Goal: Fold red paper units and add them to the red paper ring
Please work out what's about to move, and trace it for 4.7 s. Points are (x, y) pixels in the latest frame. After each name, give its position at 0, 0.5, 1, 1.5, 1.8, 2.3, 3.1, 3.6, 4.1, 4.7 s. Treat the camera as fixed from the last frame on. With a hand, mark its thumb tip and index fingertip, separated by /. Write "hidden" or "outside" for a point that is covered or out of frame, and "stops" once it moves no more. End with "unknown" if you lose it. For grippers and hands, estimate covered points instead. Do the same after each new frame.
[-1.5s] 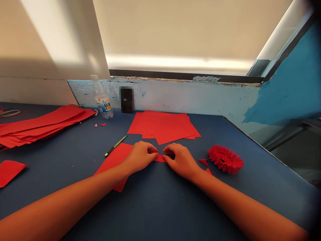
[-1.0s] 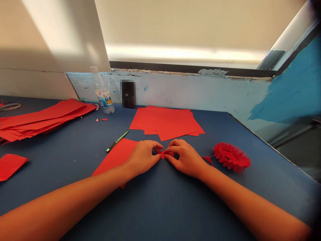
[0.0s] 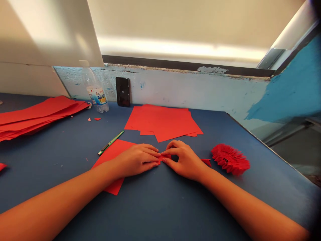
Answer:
left hand: (157, 164)/(163, 163) (158, 163)/(161, 166) (153, 168)/(149, 176) (157, 159)/(160, 157) (157, 160)/(159, 159) (159, 160)/(159, 159) (160, 160)/(159, 159) (160, 160)/(163, 157) stops
right hand: (164, 158)/(160, 156) (164, 159)/(159, 156) (165, 159)/(161, 157) (164, 156)/(165, 153) (164, 157)/(168, 156) (168, 153)/(165, 150) (169, 157)/(163, 156) (168, 159)/(163, 159) (168, 160)/(161, 158) (167, 161)/(161, 161)

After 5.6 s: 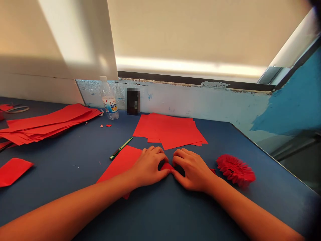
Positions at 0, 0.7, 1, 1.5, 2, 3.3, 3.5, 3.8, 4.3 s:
small red folded paper unit: (168, 167) (167, 159) (164, 161) (163, 163) (171, 157) (168, 165) stops
left hand: (169, 169)/(168, 164) (169, 159)/(172, 147) (167, 155)/(170, 144) (167, 159)/(176, 150) (171, 154)/(172, 158) (169, 157)/(170, 162) stops
right hand: (173, 170)/(175, 168) (169, 162)/(170, 167) (170, 165)/(168, 156) (170, 164)/(167, 162) (173, 154)/(172, 161) (173, 160)/(169, 161) (174, 159)/(171, 163) (173, 157)/(171, 161) (171, 156)/(171, 164)

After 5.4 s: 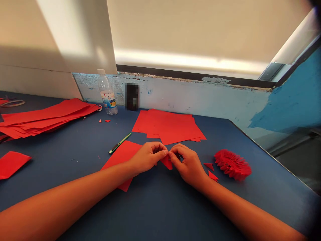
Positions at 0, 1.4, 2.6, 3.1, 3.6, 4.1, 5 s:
small red folded paper unit: (167, 161) (169, 155) (169, 160) (168, 163) (169, 155) (167, 148) (165, 151)
left hand: (169, 152)/(168, 156) (171, 154)/(170, 154) (169, 154)/(168, 158) (167, 157)/(166, 160) (171, 157)/(171, 155) (168, 152)/(169, 144) (166, 151)/(167, 149)
right hand: (170, 154)/(171, 160) (172, 149)/(175, 144) (171, 152)/(177, 149) (168, 155)/(175, 153) (173, 149)/(180, 151) (174, 148)/(181, 147) (170, 151)/(167, 150)

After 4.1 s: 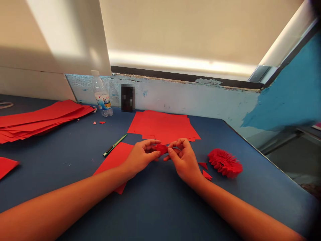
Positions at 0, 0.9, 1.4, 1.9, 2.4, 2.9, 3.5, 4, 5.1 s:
small red folded paper unit: (161, 149) (160, 152) stops
left hand: (163, 153)/(164, 145) (161, 152)/(162, 150) (163, 153)/(163, 155) (161, 148)/(161, 148) (165, 156)/(163, 149) (162, 157)/(162, 154) (163, 157)/(162, 151) (163, 153)/(161, 146) (164, 158)/(161, 149)
right hand: (168, 148)/(176, 148) (165, 152)/(162, 151) (166, 154)/(162, 155) (165, 153)/(162, 154) (164, 154)/(162, 158) (164, 156)/(161, 157) (163, 156)/(162, 156) (164, 153)/(163, 158) (164, 155)/(162, 160)

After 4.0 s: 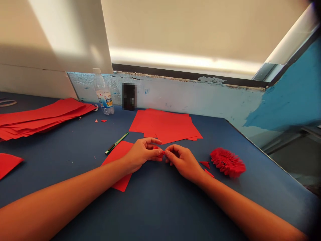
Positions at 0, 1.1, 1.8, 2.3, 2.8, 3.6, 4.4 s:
small red folded paper unit: (160, 151) (160, 151) (160, 153) (164, 153) (163, 157) (164, 153) (164, 151)
left hand: (165, 152)/(162, 144) (166, 156)/(163, 147) (166, 155)/(164, 141) (166, 153)/(165, 148) (167, 152)/(168, 152) (166, 152)/(165, 155) (166, 148)/(164, 152)
right hand: (166, 152)/(164, 157) (166, 153)/(164, 159) (166, 153)/(164, 158) (170, 151)/(170, 158) (165, 151)/(165, 154) (167, 150)/(165, 151) (166, 154)/(164, 149)

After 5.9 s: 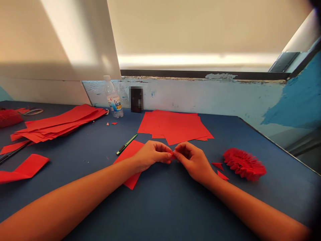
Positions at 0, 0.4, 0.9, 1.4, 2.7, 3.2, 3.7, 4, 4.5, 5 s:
small red folded paper unit: (172, 155) (172, 155) (173, 156) (173, 155) (173, 150) (172, 152) (167, 151) (192, 168) (210, 170) (238, 163)
red paper ring: (244, 164) (244, 164) (244, 164) (244, 164) (244, 164) (244, 164) (244, 164) (244, 164) (232, 191) (250, 203)
left hand: (175, 157)/(172, 155) (174, 156)/(174, 152) (175, 154)/(176, 155) (174, 153)/(173, 156) (175, 151)/(175, 152) (173, 151)/(172, 158) (172, 149)/(167, 159) (199, 165)/(193, 173) (216, 175)/(208, 175) (240, 168)/(240, 172)
right hand: (175, 152)/(176, 152) (174, 152)/(177, 150) (175, 151)/(186, 151) (176, 153)/(183, 152) (177, 150)/(178, 145) (174, 151)/(176, 149) (173, 158)/(167, 149) (254, 140)/(247, 134) (233, 162)/(228, 169) (243, 166)/(234, 160)

